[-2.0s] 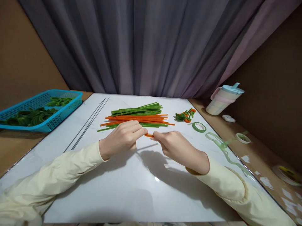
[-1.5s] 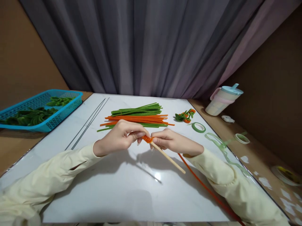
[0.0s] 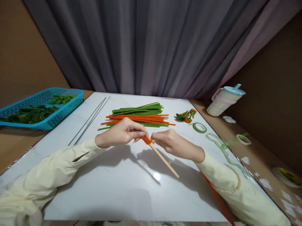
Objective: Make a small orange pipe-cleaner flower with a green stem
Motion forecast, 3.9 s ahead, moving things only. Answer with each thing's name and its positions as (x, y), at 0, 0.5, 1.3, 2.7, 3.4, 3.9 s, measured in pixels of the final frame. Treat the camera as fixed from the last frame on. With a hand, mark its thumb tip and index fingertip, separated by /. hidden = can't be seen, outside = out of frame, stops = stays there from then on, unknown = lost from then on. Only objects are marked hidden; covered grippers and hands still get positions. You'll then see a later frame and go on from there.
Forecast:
wooden stick: (160, 156) (163, 141) (164, 137) hidden (163, 149) (163, 138)
orange pipe cleaner: (148, 141) (149, 133) (150, 133) (148, 136) (149, 140) (151, 137)
left hand: (147, 133)/(149, 140) (143, 126)/(150, 132) (146, 133)/(153, 133) (136, 133)/(145, 136) (149, 136)/(149, 143) (147, 139)/(154, 138)
right hand: (159, 141)/(152, 147) (149, 134)/(146, 144) (146, 135)/(148, 146) (164, 142)/(154, 141) (157, 138)/(154, 145) (152, 138)/(153, 146)

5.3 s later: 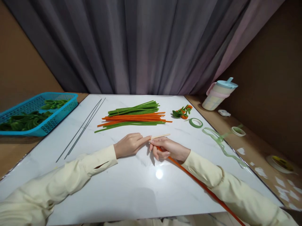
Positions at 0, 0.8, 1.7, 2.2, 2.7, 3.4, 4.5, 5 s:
orange pipe cleaner: (159, 149) (159, 148) (150, 140) (150, 140) (150, 139) (151, 141) (151, 141) (150, 138)
right hand: (150, 141)/(152, 150) (150, 142)/(151, 151) (149, 143)/(150, 152) (150, 144)/(151, 152) (150, 143)/(150, 152) (149, 145)/(149, 154) (148, 143)/(148, 152) (159, 136)/(156, 139)

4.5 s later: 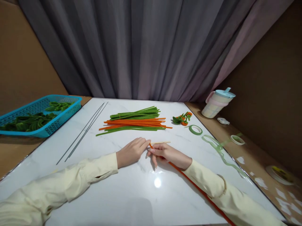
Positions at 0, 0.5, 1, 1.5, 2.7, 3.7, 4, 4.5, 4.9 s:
wooden stick: (158, 143) (159, 146) (159, 149) (159, 150) (150, 132) (159, 129) (153, 123) stops
orange pipe cleaner: (151, 146) (150, 143) (151, 148) (150, 150) (145, 136) (146, 133) (143, 129) (147, 131) (147, 130)
left hand: (144, 146)/(152, 143) (142, 146)/(148, 147) (143, 150)/(152, 150) (141, 151)/(153, 148) (141, 136)/(146, 134) (144, 131)/(147, 137) (143, 128)/(138, 136) (144, 132)/(148, 129) (143, 133)/(148, 128)
right hand: (148, 149)/(148, 157) (159, 142)/(156, 144) (152, 146)/(154, 152) (148, 147)/(155, 152) (154, 142)/(151, 143) (154, 131)/(152, 138) (154, 130)/(152, 134) (155, 136)/(153, 137) (156, 135)/(150, 133)

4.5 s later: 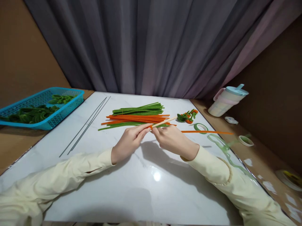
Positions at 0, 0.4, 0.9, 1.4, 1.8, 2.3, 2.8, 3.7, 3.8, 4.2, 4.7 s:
wooden stick: (161, 123) (160, 122) (158, 120) hidden hidden hidden (159, 149) (167, 126) (166, 125) (165, 124) (164, 120)
orange pipe cleaner: (151, 128) (150, 127) (150, 126) (151, 134) (155, 143) (154, 145) (153, 146) (150, 131) (151, 131) (153, 128) (151, 126)
left hand: (148, 129)/(152, 126) (147, 130)/(152, 124) (146, 129)/(152, 123) (148, 137)/(151, 136) (151, 143)/(155, 145) (149, 144)/(153, 148) (150, 144)/(149, 150) (151, 128)/(152, 136) (152, 128)/(151, 135) (150, 131)/(155, 125) (147, 129)/(152, 125)
right hand: (159, 133)/(157, 134) (160, 133)/(153, 130) (160, 134)/(157, 136) (161, 137)/(160, 142) (168, 141)/(167, 148) (165, 141)/(166, 148) (163, 140)/(164, 147) (160, 132)/(148, 130) (159, 133)/(150, 128) (162, 136)/(154, 134) (154, 132)/(151, 134)

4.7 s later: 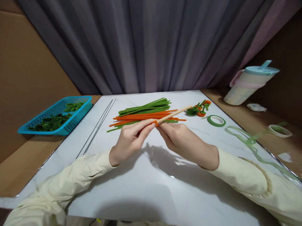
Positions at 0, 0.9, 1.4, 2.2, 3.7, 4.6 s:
wooden stick: (169, 116) (176, 145) (180, 160) (181, 169) (176, 145) (163, 120)
orange pipe cleaner: (156, 123) (162, 137) (167, 157) (167, 168) (158, 146) (155, 129)
left hand: (152, 127)/(157, 122) (156, 141)/(161, 141) (156, 157)/(163, 159) (161, 167)/(160, 166) (154, 148)/(158, 139) (151, 126)/(154, 122)
right hand: (160, 129)/(158, 132) (173, 137)/(172, 142) (171, 155)/(175, 163) (168, 169)/(170, 173) (160, 143)/(159, 158) (163, 137)/(162, 145)

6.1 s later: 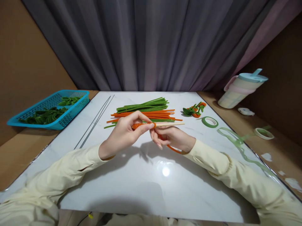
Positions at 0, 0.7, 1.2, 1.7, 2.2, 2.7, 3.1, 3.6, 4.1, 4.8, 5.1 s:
wooden stick: (164, 124) (158, 115) (160, 128) (163, 143) (170, 138) (159, 125) (161, 131) (165, 140) (170, 153) (165, 137) (164, 137)
orange pipe cleaner: (154, 126) (151, 122) (152, 128) (153, 138) (157, 134) (152, 128) (153, 132) (157, 144) (158, 150) (158, 142) (158, 140)
left hand: (153, 124)/(150, 124) (144, 122)/(150, 116) (148, 128)/(149, 128) (150, 136)/(152, 141) (152, 134)/(155, 127) (147, 132)/(152, 125) (147, 135)/(153, 130) (151, 146)/(155, 147) (153, 149)/(158, 150) (150, 145)/(159, 138) (150, 145)/(157, 138)
right hand: (153, 129)/(153, 139) (151, 124)/(149, 133) (165, 127)/(163, 134) (165, 131)/(160, 138) (157, 133)/(160, 142) (152, 129)/(151, 134) (156, 136)/(157, 142) (162, 144)/(163, 146) (161, 148)/(161, 155) (155, 143)/(157, 153) (155, 143)/(159, 153)

